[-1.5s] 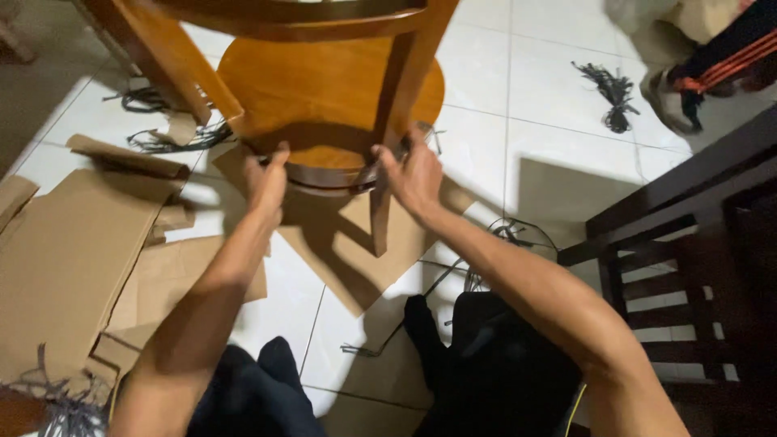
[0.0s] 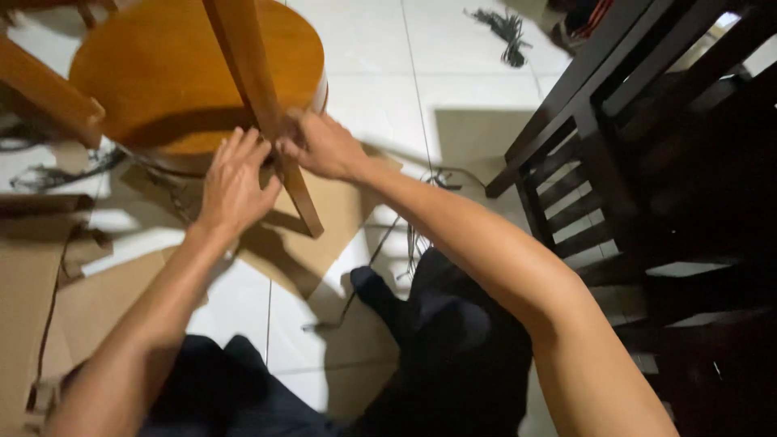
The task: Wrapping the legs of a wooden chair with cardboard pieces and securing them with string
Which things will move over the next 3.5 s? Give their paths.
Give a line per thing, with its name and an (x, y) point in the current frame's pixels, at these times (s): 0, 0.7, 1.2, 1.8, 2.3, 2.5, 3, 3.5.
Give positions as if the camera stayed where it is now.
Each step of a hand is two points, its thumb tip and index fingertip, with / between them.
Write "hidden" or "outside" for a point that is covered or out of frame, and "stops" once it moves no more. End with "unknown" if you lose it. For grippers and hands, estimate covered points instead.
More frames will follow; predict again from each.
short piece of dark string: hidden hidden (317, 143) (334, 203) (267, 218) (237, 256) (271, 261) (327, 99)
left hand: (276, 181)/(267, 147) (214, 294)/(208, 280) (278, 320)/(280, 301) (238, 319)/(226, 313) (166, 382)/(139, 392) (114, 394)/(108, 404) (145, 335)/(134, 344) (177, 197)/(144, 191)
right hand: (287, 148)/(287, 138) (308, 177)/(305, 171) (316, 113)/(309, 123) (308, 123)/(296, 140) (269, 232)/(261, 237) (252, 269)/(238, 278) (271, 279)/(267, 281) (270, 131)/(311, 104)

